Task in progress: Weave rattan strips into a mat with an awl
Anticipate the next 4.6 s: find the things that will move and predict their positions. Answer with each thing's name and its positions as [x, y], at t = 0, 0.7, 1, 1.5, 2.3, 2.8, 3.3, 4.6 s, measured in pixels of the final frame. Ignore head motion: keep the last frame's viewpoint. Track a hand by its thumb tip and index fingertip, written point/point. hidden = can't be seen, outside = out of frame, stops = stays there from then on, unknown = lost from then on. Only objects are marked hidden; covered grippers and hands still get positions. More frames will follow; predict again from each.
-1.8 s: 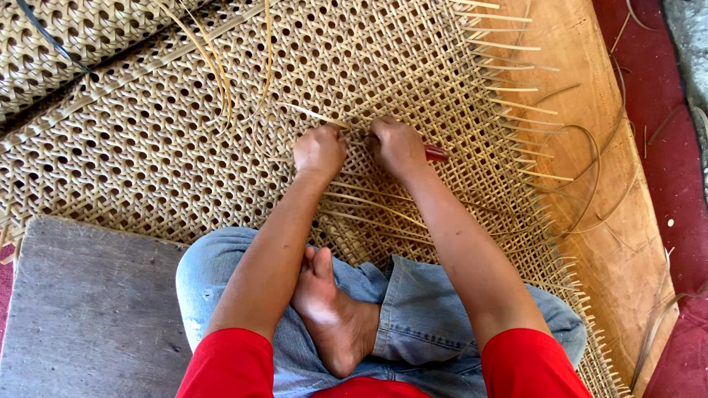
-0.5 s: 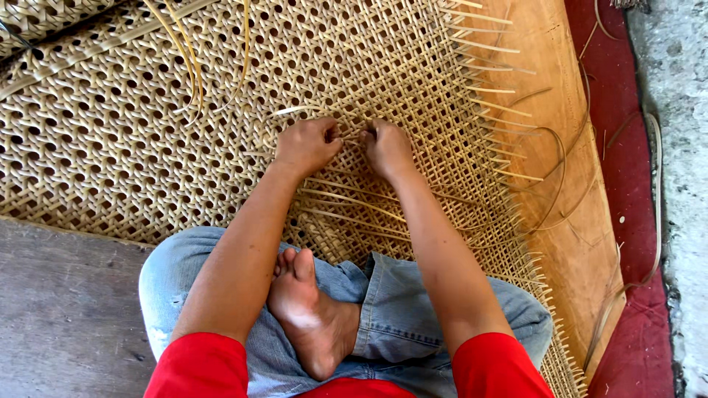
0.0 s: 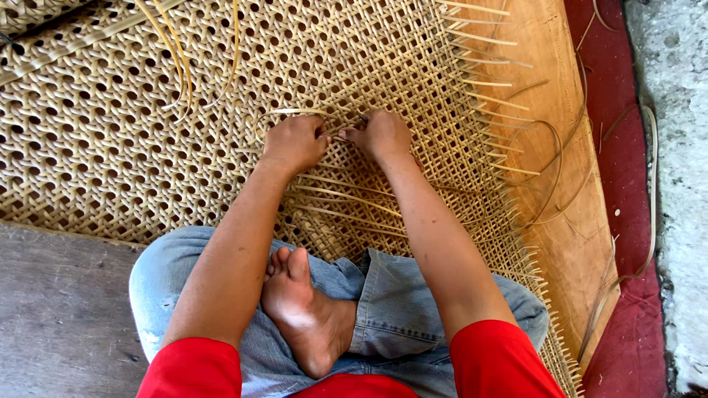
red-handled awl: [352, 124] [428, 126] [439, 157] [438, 161] [438, 168] [430, 156] [423, 145] [376, 159]
long rattan strip: [332, 135] [335, 121] [350, 135] [354, 137] [358, 136] [350, 137] [369, 133] [363, 145]
left hand: [327, 143]/[321, 146] [327, 147]/[320, 148] [339, 143]/[334, 143] [295, 130]/[300, 112] [330, 129]/[327, 121] [332, 128]/[328, 122] [341, 128]/[330, 124] [360, 148]/[349, 146]
right hand: [346, 136]/[365, 141] [372, 124]/[366, 121] [368, 138]/[376, 133] [391, 144]/[399, 151] [378, 144]/[384, 134] [369, 146]/[374, 142] [410, 151]/[414, 156] [363, 167]/[362, 159]

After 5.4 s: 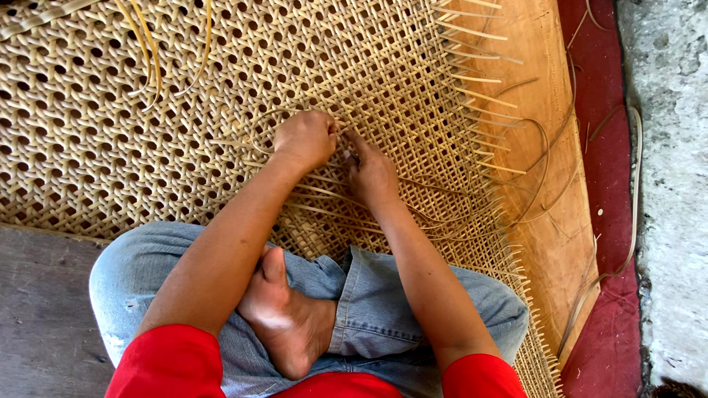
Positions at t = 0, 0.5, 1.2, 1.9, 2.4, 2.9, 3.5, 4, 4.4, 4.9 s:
red-handled awl: hidden hidden [428, 168] [364, 129] [519, 224] [525, 214] [408, 199] [386, 192] [419, 164] [396, 144]
long rattan strip: [335, 123] [338, 118] [332, 113] [335, 110] [426, 146] [461, 167] [386, 182] [363, 142] [357, 130] [354, 132]
left hand: [332, 141]/[329, 147] [334, 139]/[329, 144] [332, 138]/[326, 144] [340, 136]/[338, 140] [350, 131]/[343, 125] [425, 178]/[410, 169] [397, 134]/[388, 135] [364, 152]/[356, 151] [359, 147]/[353, 147] [353, 146]/[350, 147]
right hand: [347, 154]/[349, 133] [381, 127]/[383, 137] [377, 139]/[375, 136] [356, 136]/[370, 132] [521, 168]/[524, 172] [545, 165]/[550, 173] [398, 185]/[399, 186] [384, 196]/[385, 181] [426, 175]/[420, 162] [416, 156]/[407, 150]

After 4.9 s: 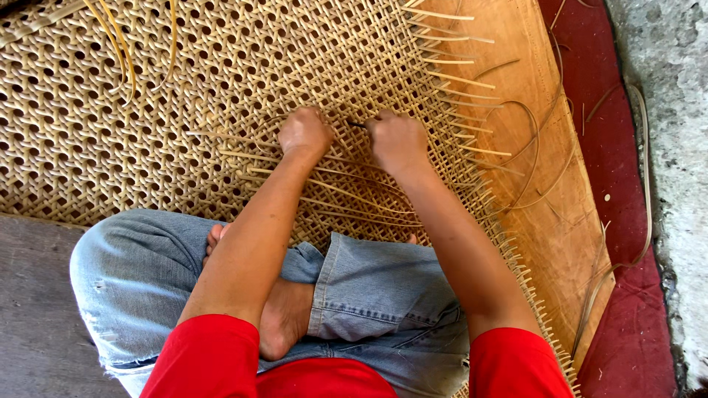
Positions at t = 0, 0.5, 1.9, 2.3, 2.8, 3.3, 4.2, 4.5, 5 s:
red-handled awl: [361, 125] [367, 129] [549, 153] [381, 126] [363, 114] [377, 130] [414, 138] [519, 165] [434, 134]
long rattan strip: [326, 119] [334, 124] [421, 136] [356, 140] [343, 134] [359, 146] [381, 134] [423, 144] [396, 135]
left hand: [326, 133]/[323, 135] [332, 132]/[328, 133] [359, 131]/[373, 121] [343, 159]/[331, 162] [333, 141]/[328, 143] [335, 140]/[329, 142] [346, 120]/[351, 119] [356, 125]/[362, 125] [377, 152]/[359, 155]
right hand: [381, 136]/[373, 131] [379, 135]/[372, 133] [520, 151]/[522, 155] [372, 135]/[375, 132] [352, 132]/[372, 140] [394, 135]/[396, 135] [401, 143]/[410, 147] [502, 167]/[509, 170] [423, 133]/[428, 132]

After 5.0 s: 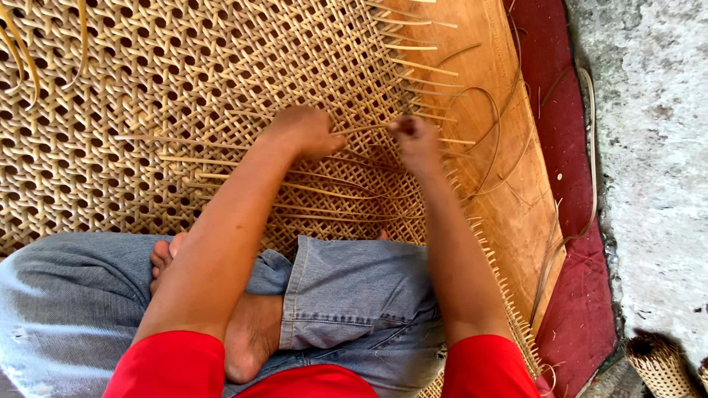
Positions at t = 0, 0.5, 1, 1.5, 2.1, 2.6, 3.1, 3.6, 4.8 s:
red-handled awl: [405, 126] [348, 108] [367, 129] [389, 135] [459, 150] [433, 129] [365, 114] [388, 135] [494, 147]
long rattan strip: [365, 128] [328, 132] [344, 144] [357, 142] [390, 134] [397, 130] [348, 138] [349, 141] [434, 143]
left hand: [346, 148]/[327, 151] [312, 148]/[309, 150] [316, 146]/[307, 150] [331, 139]/[327, 140] [345, 125]/[339, 128] [386, 142]/[368, 144] [341, 148]/[330, 152] [340, 154]/[327, 155] [382, 148]/[396, 125]
right hand: [393, 125]/[399, 123] [338, 130]/[355, 133] [380, 136]/[386, 136] [384, 137]/[385, 134] [440, 147]/[441, 149] [422, 128]/[427, 125] [357, 137]/[373, 138] [397, 142]/[397, 140] [472, 152]/[476, 154]

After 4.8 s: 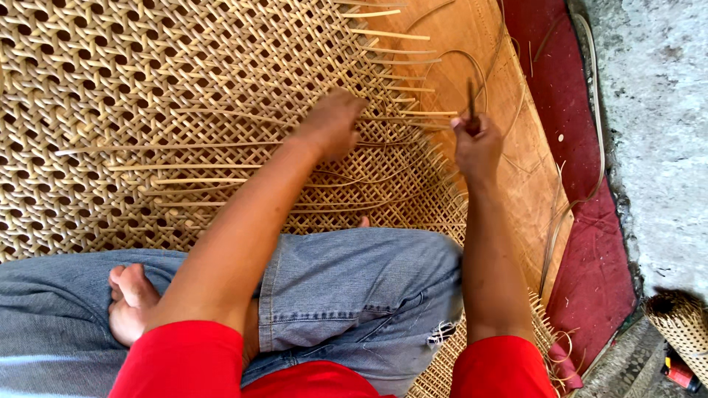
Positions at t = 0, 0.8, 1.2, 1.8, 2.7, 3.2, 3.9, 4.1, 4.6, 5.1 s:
red-handled awl: [472, 115] [347, 105] [370, 128] [385, 120] [459, 103] [372, 109] [387, 122] [382, 121] [374, 114] [457, 114]
long rattan strip: [404, 119] [330, 126] [346, 140] [358, 128] [416, 110] [353, 127] [359, 139] [362, 139] [370, 122] [400, 123]
left hand: [345, 131]/[358, 104] [326, 141]/[318, 143] [330, 141]/[323, 142] [337, 135]/[335, 134] [389, 136]/[393, 120] [343, 137]/[338, 139] [344, 141]/[346, 144] [344, 141]/[347, 145] [361, 119]/[359, 122] [367, 151]/[359, 137]
right hand: [449, 123]/[453, 126] [342, 124]/[359, 128] [373, 130]/[384, 138] [381, 122]/[391, 123] [435, 107]/[443, 109] [359, 124]/[380, 131] [400, 126]/[404, 129] [402, 122]/[401, 123] [378, 127]/[381, 114] [441, 121]/[444, 128]

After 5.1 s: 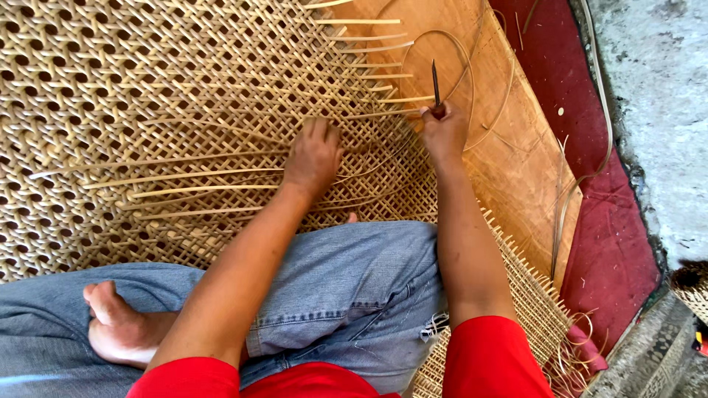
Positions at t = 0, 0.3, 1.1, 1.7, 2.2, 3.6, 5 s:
red-handled awl: [437, 99] [453, 104] [365, 106] [384, 116] [378, 118] [399, 118] [420, 121]
long rattan strip: [376, 115] [385, 117] [350, 124] [351, 121] [352, 123] [373, 129] [385, 169]
left hand: [343, 148]/[333, 135] [359, 211]/[340, 210] [343, 134]/[341, 130] [344, 131]/[338, 126] [345, 132]/[341, 132] [349, 119]/[353, 119] [349, 165]/[350, 146]
right hand: [422, 109]/[426, 116] [429, 113]/[432, 112] [357, 122]/[367, 127] [394, 122]/[400, 121] [395, 127]/[396, 126] [396, 121]/[396, 121] [408, 124]/[411, 124]

